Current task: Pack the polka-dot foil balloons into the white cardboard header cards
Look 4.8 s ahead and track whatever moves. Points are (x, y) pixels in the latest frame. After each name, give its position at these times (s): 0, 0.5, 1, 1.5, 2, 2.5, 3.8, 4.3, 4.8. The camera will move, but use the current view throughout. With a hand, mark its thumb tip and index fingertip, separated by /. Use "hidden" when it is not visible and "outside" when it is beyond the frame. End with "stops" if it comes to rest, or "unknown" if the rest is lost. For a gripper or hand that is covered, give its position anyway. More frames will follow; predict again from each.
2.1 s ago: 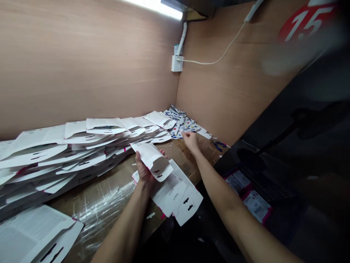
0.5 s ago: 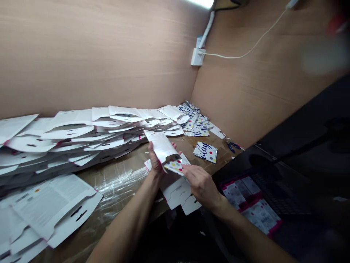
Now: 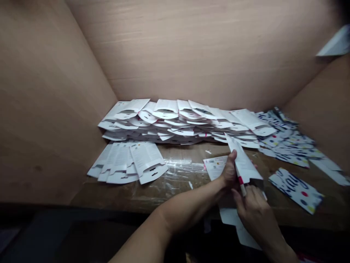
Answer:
white cardboard header card: (243, 165) (196, 109) (189, 103) (189, 103) (189, 103) (189, 103) (189, 103) hidden hidden
white cardboard header card: (247, 230) (247, 230) (259, 204) (271, 191) (248, 168) (233, 161) (242, 163) (192, 101) (192, 101)
white cardboard header card: hidden hidden hidden (259, 219) (259, 219) (259, 219) (259, 219) (259, 219) (280, 203)
polka-dot foil balloon: (296, 190) (296, 190) (296, 190) (296, 190) (296, 190) (304, 185) hidden hidden hidden
left hand: (231, 151)/(253, 163) (229, 141)/(240, 144) (248, 155)/(257, 163) (266, 163)/(255, 150) (246, 150)/(262, 156) (228, 140)/(245, 148) (227, 145)/(251, 152) (229, 143)/(238, 148) (255, 155)/(248, 150)
right hand: (240, 198)/(239, 189) (221, 123)/(220, 116) (264, 228)/(276, 216) (304, 216)/(288, 208) (279, 187)/(267, 185) (318, 193)/(324, 199) (250, 186)/(248, 175) (258, 159)/(258, 156) (315, 234)/(308, 230)

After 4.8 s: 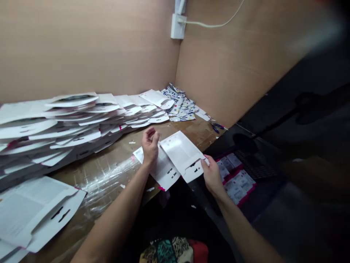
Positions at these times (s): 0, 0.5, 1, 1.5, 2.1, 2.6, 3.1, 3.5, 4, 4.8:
white cardboard header card: (183, 155) (182, 139) (162, 141) (155, 138) (156, 138) (160, 138) (156, 136) (159, 136) (157, 139) (154, 136)
polka-dot foil balloon: hidden hidden hidden (184, 115) (189, 130) (186, 139) (195, 148) (202, 144) (186, 144) (165, 156)
left hand: (157, 132)/(153, 130) (163, 135)/(163, 136) (144, 134)/(171, 135) (141, 131)/(161, 129) (141, 130)/(160, 128) (148, 130)/(168, 130) (142, 127)/(163, 128) (147, 129)/(167, 128) (139, 129)/(166, 129) (140, 129)/(164, 129)
right hand: (199, 160)/(198, 159) (198, 144)/(196, 150) (175, 156)/(176, 151) (184, 125)/(186, 127) (195, 133)/(196, 129) (191, 136)/(191, 138) (205, 145)/(206, 148) (205, 149)/(205, 142) (188, 139)/(185, 138) (170, 169)/(166, 162)

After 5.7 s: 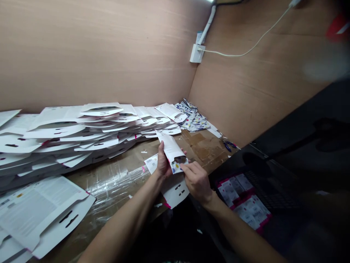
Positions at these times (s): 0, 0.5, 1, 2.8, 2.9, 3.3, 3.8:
white cardboard header card: (172, 150) (174, 136) hidden hidden hidden hidden hidden
white cardboard header card: (174, 190) (174, 190) (174, 190) (165, 150) (163, 148) (167, 150) (169, 149)
bunch of polka-dot foil balloons: hidden hidden hidden (197, 121) (197, 121) (191, 121) (199, 144)
left hand: (163, 143)/(178, 146) (162, 145)/(176, 142) (162, 140)/(163, 142) (154, 140)/(167, 138) (152, 139)/(165, 137) (158, 139)/(167, 140) (161, 139)/(171, 140)
right hand: (187, 168)/(178, 163) (181, 154)/(177, 152) (146, 144)/(148, 140) (190, 141)/(188, 147) (199, 127)/(199, 130) (196, 113)/(199, 112) (208, 145)/(217, 142)

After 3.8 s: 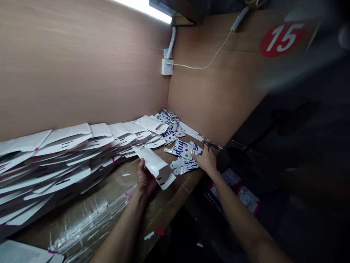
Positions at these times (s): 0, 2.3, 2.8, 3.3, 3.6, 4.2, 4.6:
bunch of polka-dot foil balloons: (185, 155) hidden hidden hidden hidden (193, 167) (193, 167)
stack of white and pink header cards: hidden outside outside outside hidden outside (123, 256)
right hand: (194, 153)/(202, 148) outside outside outside outside outside (140, 237)/(140, 222)

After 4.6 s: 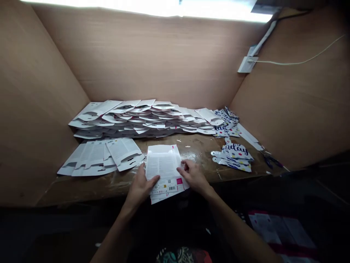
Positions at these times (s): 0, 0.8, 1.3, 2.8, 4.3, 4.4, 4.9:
stack of white and pink header cards: (165, 172) (156, 174) (152, 173) (127, 171) (213, 130) (213, 126) (215, 144)
stack of white header cards: hidden hidden (174, 160) (164, 169) (175, 170) stops
right hand: (178, 167)/(180, 162) (175, 190)/(175, 171) (197, 165)/(195, 161) (181, 180)/(183, 178) unknown

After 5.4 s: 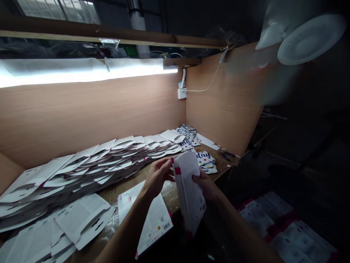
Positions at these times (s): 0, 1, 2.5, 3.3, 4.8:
stack of white and pink header cards: (189, 190) (209, 179) (187, 162) (185, 167) (220, 241)
left hand: (173, 160)/(176, 165) (147, 155)/(142, 154) (181, 163)/(180, 159) (183, 162)/(178, 158) (215, 211)/(209, 203)
right hand: (192, 177)/(188, 171) (209, 171)/(203, 172) unknown

